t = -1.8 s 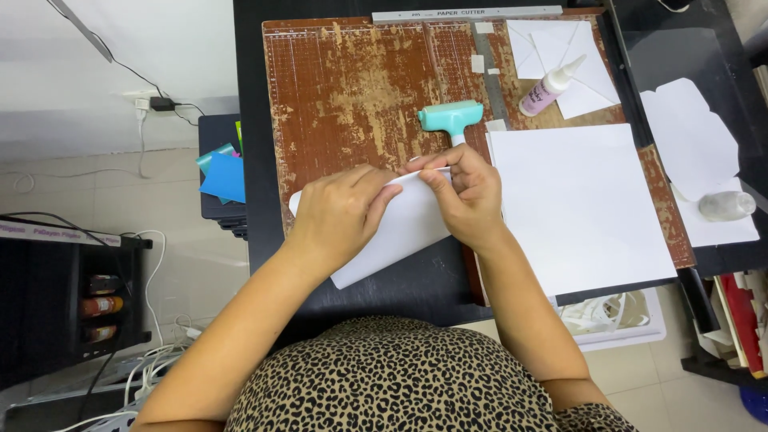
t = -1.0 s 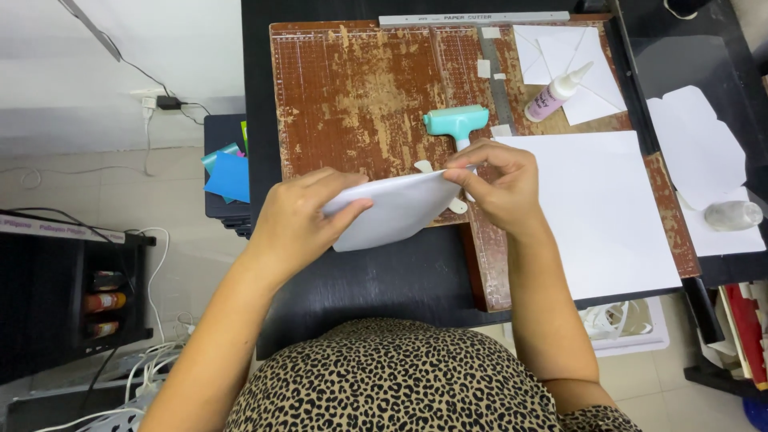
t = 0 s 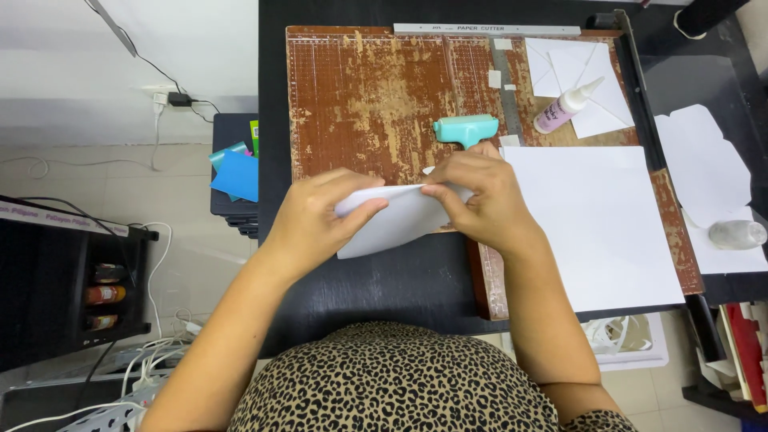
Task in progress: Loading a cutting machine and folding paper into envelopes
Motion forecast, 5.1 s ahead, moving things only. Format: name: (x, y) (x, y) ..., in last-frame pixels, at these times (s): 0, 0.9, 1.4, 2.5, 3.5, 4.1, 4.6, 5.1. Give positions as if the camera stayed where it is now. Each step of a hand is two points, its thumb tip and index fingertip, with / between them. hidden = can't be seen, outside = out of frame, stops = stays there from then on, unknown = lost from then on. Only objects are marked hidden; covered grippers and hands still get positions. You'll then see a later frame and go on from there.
white paper envelope: (396, 216) (376, 230) (369, 248) (346, 155) (345, 158) (345, 156) (354, 177) (345, 176)
cream plastic bone folder: (432, 174) (432, 174) (432, 174) (438, 174) (416, 153) (428, 212) (455, 174) (455, 174)
left hand: (382, 198)/(387, 189) (371, 206)/(377, 214) (359, 200)/(364, 210) (415, 180)/(395, 161) (416, 190)/(398, 131) (420, 177)/(397, 130) (373, 154)/(363, 126) (275, 175)/(261, 122)
right hand: (419, 185)/(421, 191) (389, 202)/(386, 209) (391, 211)/(393, 213) (442, 194)/(437, 170) (417, 175)/(411, 157) (432, 238)/(424, 219) (365, 259)/(379, 196) (406, 199)/(400, 202)

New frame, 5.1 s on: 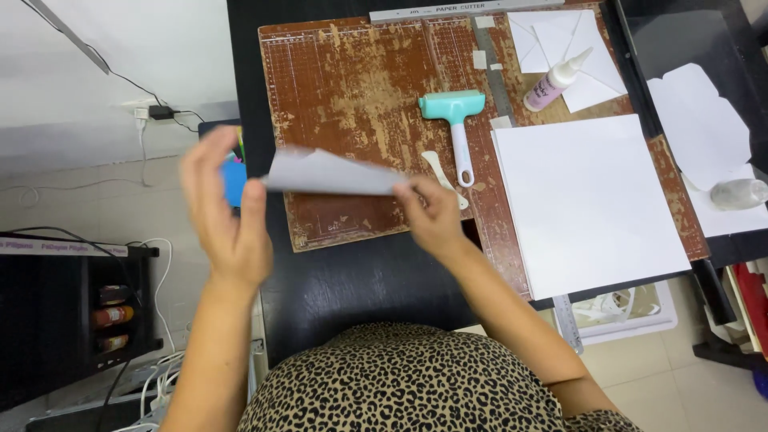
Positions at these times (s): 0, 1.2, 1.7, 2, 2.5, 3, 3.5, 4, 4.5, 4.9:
white paper envelope: (334, 175) (383, 237) (381, 249) (388, 204) (382, 181) (364, 212) (363, 227) (372, 235) (374, 235) (370, 222)
left hand: (257, 187)/(236, 133) (392, 220)/(382, 202) (396, 225)/(381, 214) (356, 216)/(314, 144) (338, 184)/(345, 180) (359, 195)/(355, 194) (352, 197)/(339, 177) (327, 199)/(321, 204) (348, 210)/(340, 202) (337, 203)/(325, 200)
right hand: (399, 193)/(392, 196) (408, 185)/(421, 183) (403, 197)/(404, 187) (453, 158)/(456, 157) (408, 176)/(421, 149) (353, 191)/(350, 176) (350, 190)/(342, 194) (398, 218)/(397, 196) (404, 221)/(400, 194) (430, 189)/(432, 179)

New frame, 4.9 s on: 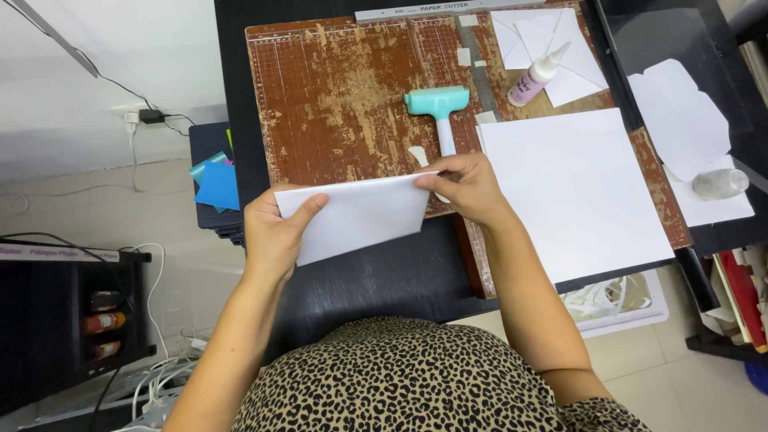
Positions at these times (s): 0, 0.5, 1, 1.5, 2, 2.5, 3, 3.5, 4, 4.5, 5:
white paper envelope: (358, 216) (312, 162) (320, 164) (322, 167) (323, 166) (324, 169) (323, 169) (324, 169) (324, 168) (314, 162) (311, 165)
cream plastic bone folder: (424, 166) (424, 166) (424, 166) (424, 166) (424, 166) (423, 156) (361, 128) (357, 135) (381, 188) (406, 194) (424, 189)
left hand: (324, 197)/(312, 194) (340, 191)/(339, 190) (360, 167)/(351, 157) (364, 155)/(357, 124) (367, 166)/(358, 125) (376, 166)/(349, 122) (377, 177)/(345, 123) (374, 179)/(344, 121) (378, 190)/(345, 123) (337, 146)/(290, 113) (272, 151)/(266, 148)
right hand: (416, 183)/(418, 173) (370, 162)/(365, 137) (356, 183)/(347, 149) (359, 194)/(352, 157) (363, 232)/(357, 191) (431, 178)/(426, 151) (374, 152)/(366, 126) (368, 155)/(356, 133) (389, 212)/(378, 191) (414, 215)/(402, 191) (401, 194)/(428, 159)

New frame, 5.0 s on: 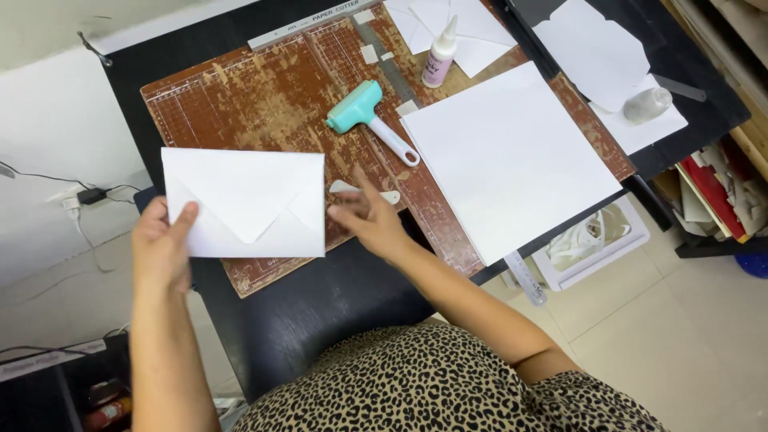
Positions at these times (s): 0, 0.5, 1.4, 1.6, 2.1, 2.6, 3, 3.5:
white paper envelope: (246, 203) (314, 170) (456, 18) (445, 16) (444, 5) (444, 19) stops
white paper envelope: (466, 31) (466, 31) (466, 31) (467, 49) (472, 7) (450, 16) stops
left hand: (194, 204)/(188, 203) (232, 209)/(235, 194) (273, 238)/(272, 237) (272, 240)/(272, 239) (274, 238)/(273, 236) (278, 241)/(278, 238) (282, 231)/(281, 230) (282, 237)/(279, 237)
right hand: (332, 210)/(355, 164) (371, 153)/(366, 133) (474, 14)/(495, 9) (451, 33)/outside outside unknown

